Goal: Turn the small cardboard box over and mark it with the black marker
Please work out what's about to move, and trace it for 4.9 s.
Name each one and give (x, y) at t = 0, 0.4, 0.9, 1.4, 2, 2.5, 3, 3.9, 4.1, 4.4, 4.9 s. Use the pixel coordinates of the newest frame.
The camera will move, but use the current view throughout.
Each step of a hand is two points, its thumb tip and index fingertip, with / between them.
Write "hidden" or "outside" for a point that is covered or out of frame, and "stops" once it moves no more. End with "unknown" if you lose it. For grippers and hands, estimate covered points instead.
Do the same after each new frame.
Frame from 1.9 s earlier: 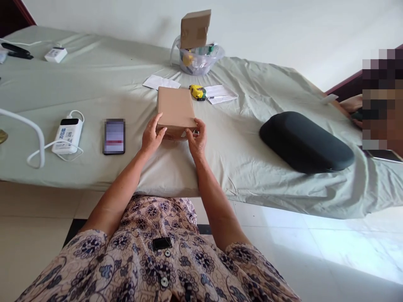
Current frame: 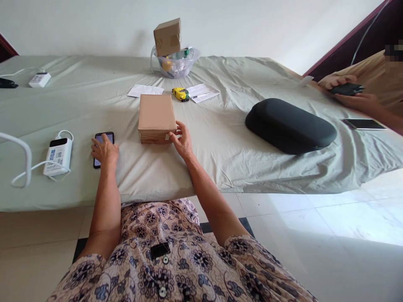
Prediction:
small taped cardboard box with scribbles: (157, 118) (158, 116) (153, 112) (157, 116) (158, 115) (159, 115) (156, 109) (152, 117) (156, 127) (155, 132) (157, 131)
left hand: (115, 147)/(105, 138) (157, 131)/(147, 112) (140, 126)/(140, 120) (138, 128)/(143, 126) (136, 179)/(149, 154) unknown
right hand: (168, 132)/(174, 122) (164, 138)/(172, 125) (171, 132)/(172, 124) (159, 142)/(170, 122) (166, 141)/(168, 128) (167, 142)/(168, 127) (164, 139)/(164, 129) (165, 140)/(169, 123) (179, 128)/(185, 119) (186, 125)/(183, 128) (188, 124)/(186, 133)

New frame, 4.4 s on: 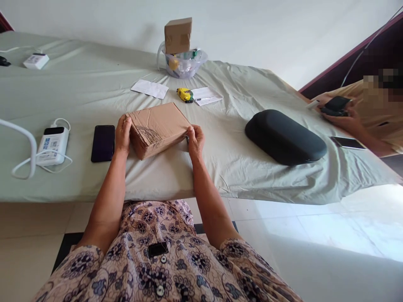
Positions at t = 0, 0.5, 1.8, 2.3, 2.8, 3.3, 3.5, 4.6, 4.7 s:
small taped cardboard box with scribbles: (158, 129) (160, 128) (158, 121) (164, 122) (165, 121) (163, 120) (159, 122) (158, 114) (159, 115)
left hand: (128, 118)/(131, 117) (143, 137)/(135, 108) (124, 122)/(125, 105) unknown
right hand: (190, 126)/(186, 128) (192, 125)/(188, 134) (188, 128)/(187, 119) (170, 136)/(191, 116) (165, 136)/(188, 118) (189, 127)/(192, 120) (186, 127)/(184, 127) (177, 133)/(183, 123) (170, 134)/(185, 121)

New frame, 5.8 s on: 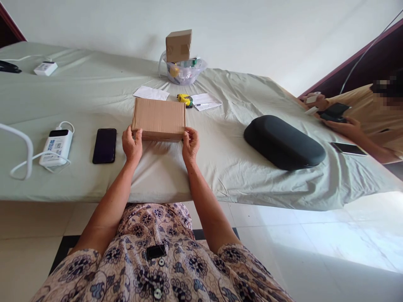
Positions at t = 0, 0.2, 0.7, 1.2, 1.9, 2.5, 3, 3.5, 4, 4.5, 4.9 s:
small taped cardboard box with scribbles: (159, 119) (158, 120) (158, 122) (158, 122) (157, 121) (155, 121) (163, 120) (160, 108) (157, 109) (162, 107) (164, 112)
left hand: (140, 129)/(132, 125) (139, 132)/(134, 129) (138, 135)/(137, 135) (138, 136)/(136, 135) (135, 132)/(132, 127) (153, 135)/(125, 119) unknown
right hand: (186, 132)/(184, 130) (183, 133)/(182, 133) (179, 139)/(177, 138) (179, 141)/(178, 137) (179, 136)/(180, 133) (170, 136)/(179, 129) (171, 138)/(173, 130) (142, 117)/(144, 111) (157, 106)/(155, 106) (180, 114)/(180, 111) (178, 129)/(178, 129)

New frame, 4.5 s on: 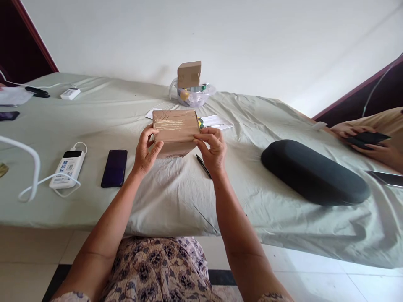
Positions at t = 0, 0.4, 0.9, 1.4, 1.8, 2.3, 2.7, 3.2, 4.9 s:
small taped cardboard box with scribbles: (176, 133) (176, 137) (172, 140) stops
black marker: (203, 166) (203, 166) (203, 166) (203, 166) (203, 166) (203, 166) (203, 166) (206, 163) (185, 171)
left hand: (161, 143)/(159, 134) (162, 148)/(154, 130) (161, 153)/(154, 141) (165, 155)/(162, 142) (165, 155)/(165, 144) (169, 158)/(163, 143) (169, 160)/(162, 143) (168, 161)/(162, 143) (167, 161)/(157, 142)
right hand: (194, 140)/(193, 137) (190, 154)/(191, 154) (188, 159)/(188, 160) (184, 158)/(190, 147) (173, 155)/(188, 148) (169, 151)/(184, 147) (196, 149)/(194, 149) (207, 160)/(203, 156) (176, 168)/(174, 164)

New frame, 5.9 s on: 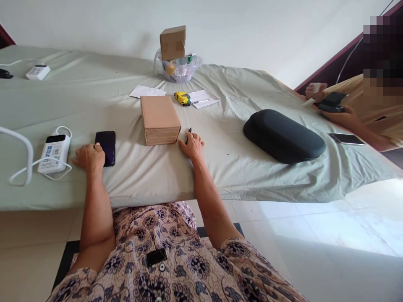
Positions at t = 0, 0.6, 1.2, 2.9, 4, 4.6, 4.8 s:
small taped cardboard box with scribbles: (160, 120) (160, 120) (160, 120) (160, 120) (162, 127) (151, 122) (152, 118)
black smartphone with purplish screen: (105, 148) (117, 153) (123, 146) hidden (103, 151) stops
left hand: (97, 146)/(99, 149) (108, 149)/(109, 149) (114, 145)/(108, 142) unknown
right hand: (180, 140)/(185, 134) (190, 129)/(191, 123) (158, 150)/(158, 151) (166, 157)/(158, 151) (170, 137)/(175, 128) (168, 137)/(170, 128) (170, 135)/(171, 127)

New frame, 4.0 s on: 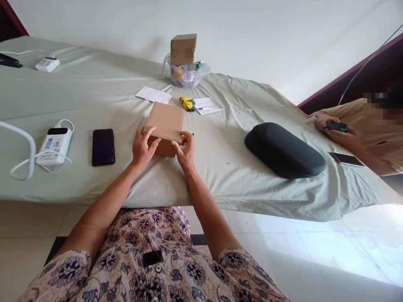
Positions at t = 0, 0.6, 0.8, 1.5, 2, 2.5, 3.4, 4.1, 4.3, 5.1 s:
small taped cardboard box with scribbles: (164, 129) (154, 123) (156, 119) (162, 122) (166, 123) (169, 132) (152, 127) (157, 117) (158, 122) (163, 125)
left hand: (159, 138)/(154, 128) (146, 131)/(141, 125) (141, 130)/(138, 124) (161, 145)/(139, 122) (172, 152)/(154, 128) (162, 156)/(150, 127) (124, 132)/(119, 115) (140, 132)/(129, 131) (139, 132)/(132, 132) (162, 147)/(150, 127)
right hand: (172, 140)/(178, 131) (170, 140)/(173, 131) (172, 138)/(173, 130) (168, 144)/(166, 133) (168, 147)/(166, 139) (191, 134)/(190, 127) (185, 133)/(184, 136) (159, 150)/(169, 129) (164, 146)/(167, 132) (163, 146)/(156, 140)

